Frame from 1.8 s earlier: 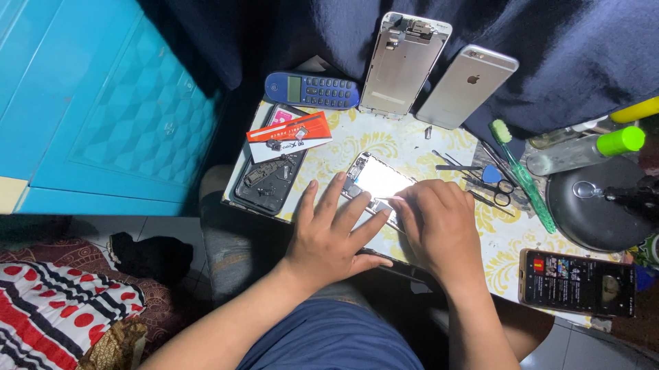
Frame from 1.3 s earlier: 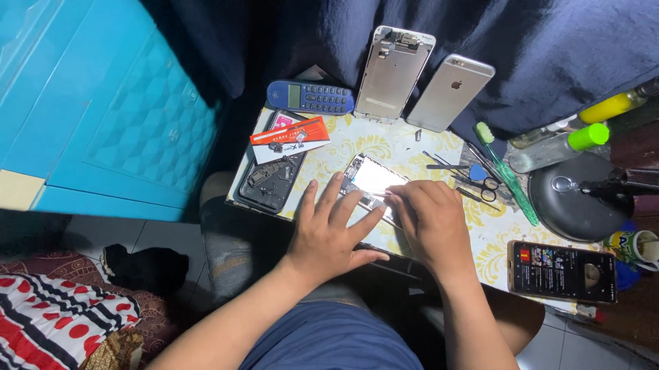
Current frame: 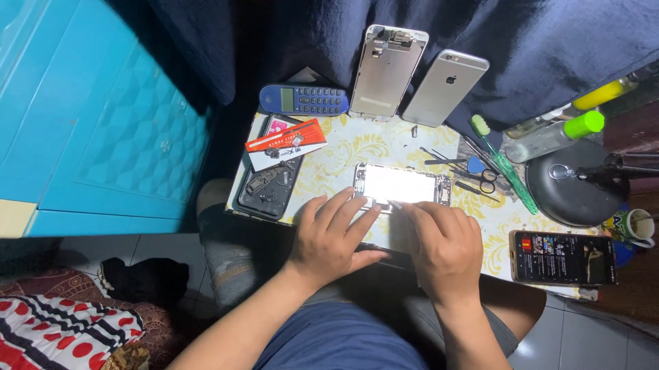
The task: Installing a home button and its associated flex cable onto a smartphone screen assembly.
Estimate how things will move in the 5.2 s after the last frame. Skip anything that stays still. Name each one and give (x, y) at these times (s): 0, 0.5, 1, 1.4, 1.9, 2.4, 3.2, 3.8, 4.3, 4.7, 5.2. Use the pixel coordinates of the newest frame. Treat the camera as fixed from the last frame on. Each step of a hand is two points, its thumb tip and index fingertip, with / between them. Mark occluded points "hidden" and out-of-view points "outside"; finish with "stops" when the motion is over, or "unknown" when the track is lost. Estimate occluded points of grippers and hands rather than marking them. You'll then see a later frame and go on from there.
pink tweezers: hidden hidden (413, 200) (401, 198) (401, 199) (406, 198) (412, 202) (410, 204) (480, 189) (486, 195) (486, 195)
small black screwdriver: (475, 190) (475, 190) (475, 190) (475, 190) (475, 190) (475, 190) (475, 190) (475, 190) (475, 190) (475, 190) (439, 194)
left hand: (394, 253)/(378, 208) (397, 248)/(375, 189) (390, 228)/(373, 187) (378, 211)/(374, 190) (378, 210)/(374, 193) (377, 209)/(375, 196) (377, 210)/(376, 195) (377, 210)/(373, 196) (377, 209)/(373, 195) (389, 228)/(385, 202) (389, 234)/(381, 208)
right hand: (415, 213)/(406, 206) (409, 193)/(407, 190) (416, 202)/(416, 198) (407, 197)/(404, 195) (407, 197)/(405, 193) (410, 201)/(408, 196) (410, 201)/(411, 200) (412, 207)/(413, 209) (486, 200)/(489, 201) (455, 223)/(456, 222) (482, 166)/(484, 162)

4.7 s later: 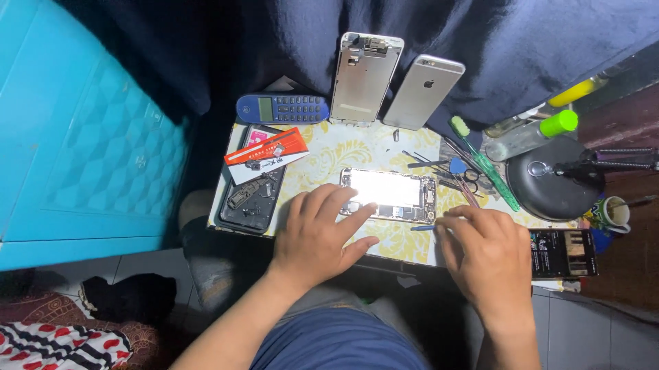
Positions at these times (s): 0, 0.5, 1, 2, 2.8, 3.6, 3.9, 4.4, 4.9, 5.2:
opened smartphone chassis: (388, 195) (388, 198) (375, 190) (381, 186) (376, 188) (379, 189) (378, 189) (378, 187) (380, 187) (385, 195)
small black screwdriver: (451, 186) (420, 196) (387, 205) (368, 206) (356, 203) (357, 202) (356, 202) (359, 202) (360, 208) (435, 184)
left hand: (376, 236)/(371, 210) (376, 243)/(367, 216) (381, 260)/(364, 219) (378, 260)/(361, 225) (381, 259)/(354, 231) (376, 253)/(351, 236) (378, 255)/(354, 234) (378, 260)/(356, 229) (379, 259)/(357, 232) (383, 264)/(372, 217)
right hand: (441, 227)/(442, 225) (464, 169)/(466, 165) (374, 199)/(395, 175) (367, 208)/(380, 188) (377, 194)/(374, 182) (372, 198)/(370, 185) (377, 195)/(373, 181) (378, 199)/(375, 186) (380, 196)/(382, 186) (455, 191)/(451, 179)

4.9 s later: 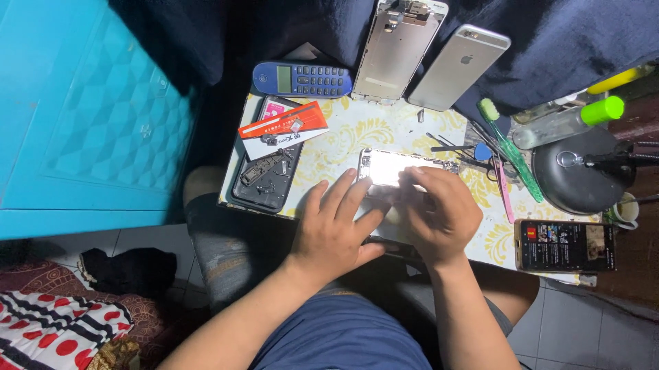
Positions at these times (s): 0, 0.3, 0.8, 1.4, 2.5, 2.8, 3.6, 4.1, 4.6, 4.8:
opened smartphone chassis: (402, 172) (408, 180) (414, 180) (416, 182) (413, 181) (414, 182) (415, 179) (417, 180) stops
pink tweezers: (502, 189) (502, 189) (524, 175) (557, 187) (449, 233) (448, 234) (436, 226) (429, 221) (449, 237) (451, 238)
small black screwdriver: (401, 191) (470, 168) (489, 195) stops
left hand: (396, 246)/(375, 217) (401, 252)/(394, 203) (402, 209)/(391, 195) (392, 201)/(382, 195) (386, 194)/(382, 192) (385, 194)/(381, 192) (385, 194)/(386, 184) (391, 188)/(389, 188) (386, 182)/(381, 185) (386, 179)/(384, 180)
right hand: (404, 181)/(408, 169) (482, 180)/(479, 167) (513, 183)/(522, 181) (515, 189)/(539, 176) (414, 219)/(416, 219) (413, 221)/(413, 219) (415, 219)/(411, 219) (412, 221)/(411, 218) (419, 223)/(417, 219) (421, 223)/(419, 219)

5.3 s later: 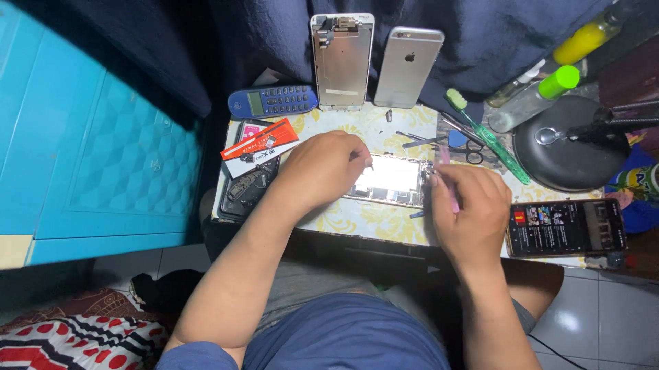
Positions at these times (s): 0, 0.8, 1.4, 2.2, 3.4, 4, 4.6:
opened smartphone chassis: (387, 180) (387, 180) (369, 176) (373, 176) stops
pink tweezers: (449, 180) (450, 167) (451, 159) stops
tiny metal bracket: (371, 166) (382, 152) hidden hidden (309, 190) (253, 183) hidden
left hand: (360, 161)/(363, 162) (367, 144)/(375, 148) (353, 175)/(358, 165) (361, 188)/(365, 176) (229, 209)/(238, 198) (225, 222)/(219, 208) (220, 199)/(216, 190)
right hand: (437, 178)/(437, 168) (388, 162)/(387, 153) (384, 175)/(382, 173) (394, 169)/(394, 169) (317, 197)/(313, 196) (265, 185)/(255, 183) (310, 195)/(309, 191)

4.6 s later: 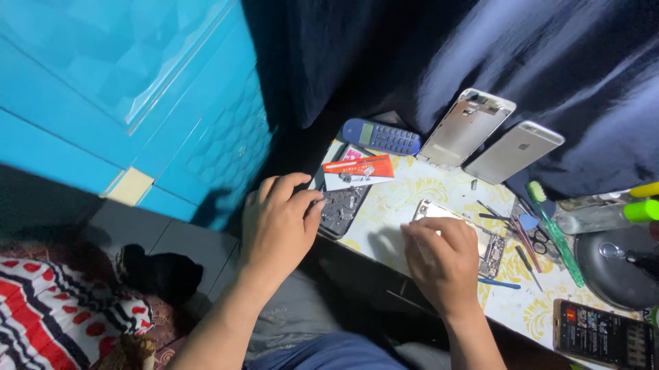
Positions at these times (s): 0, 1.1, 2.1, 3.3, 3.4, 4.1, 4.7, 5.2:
dark flat phone component: (320, 199) (311, 204) (342, 187) (367, 185) (367, 186) (377, 192) (382, 203) (382, 207)
left hand: (319, 206)/(316, 197) (323, 208)/(312, 201) (338, 186)/(339, 180) (380, 200)/(364, 164) (379, 199)/(364, 166) (385, 194)/(374, 175) (389, 212)/(376, 188) (387, 208)/(386, 194)
right hand: (405, 232)/(408, 228) (425, 251)/(427, 243) (400, 217)/(403, 201) (385, 189)/(384, 179) (386, 191)/(384, 181) (400, 205)/(402, 194) (399, 211)/(402, 204) (401, 213)/(403, 197)

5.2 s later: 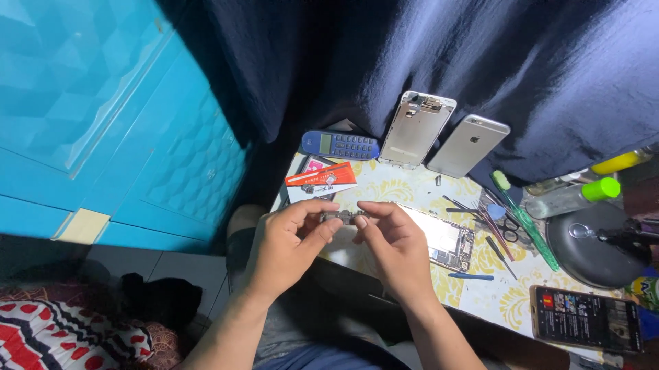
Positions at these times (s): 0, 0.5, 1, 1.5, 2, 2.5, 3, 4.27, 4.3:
pink tweezers: (497, 234) (494, 229) (485, 258) (493, 303) (483, 301) (482, 297) (470, 286) (378, 249) (381, 254)
dark flat phone component: (345, 217) (385, 231) (396, 219) (403, 232) (409, 236) (413, 236) (391, 222) (293, 183) (302, 182)
left hand: (339, 220)/(338, 206) (368, 236)/(364, 232) (396, 235)/(396, 219) (402, 246)/(393, 241) (409, 252)/(398, 249) (412, 252)/(401, 247) (394, 238)/(383, 231) (286, 199)/(281, 183) (294, 199)/(288, 182)
right hand: (360, 221)/(362, 205) (503, 248)/(509, 243) (485, 260)/(489, 253) (488, 317)/(495, 308) (461, 299)/(468, 292) (460, 292)/(468, 289) (461, 282)/(466, 283) (381, 250)/(365, 243) (387, 256)/(368, 249)

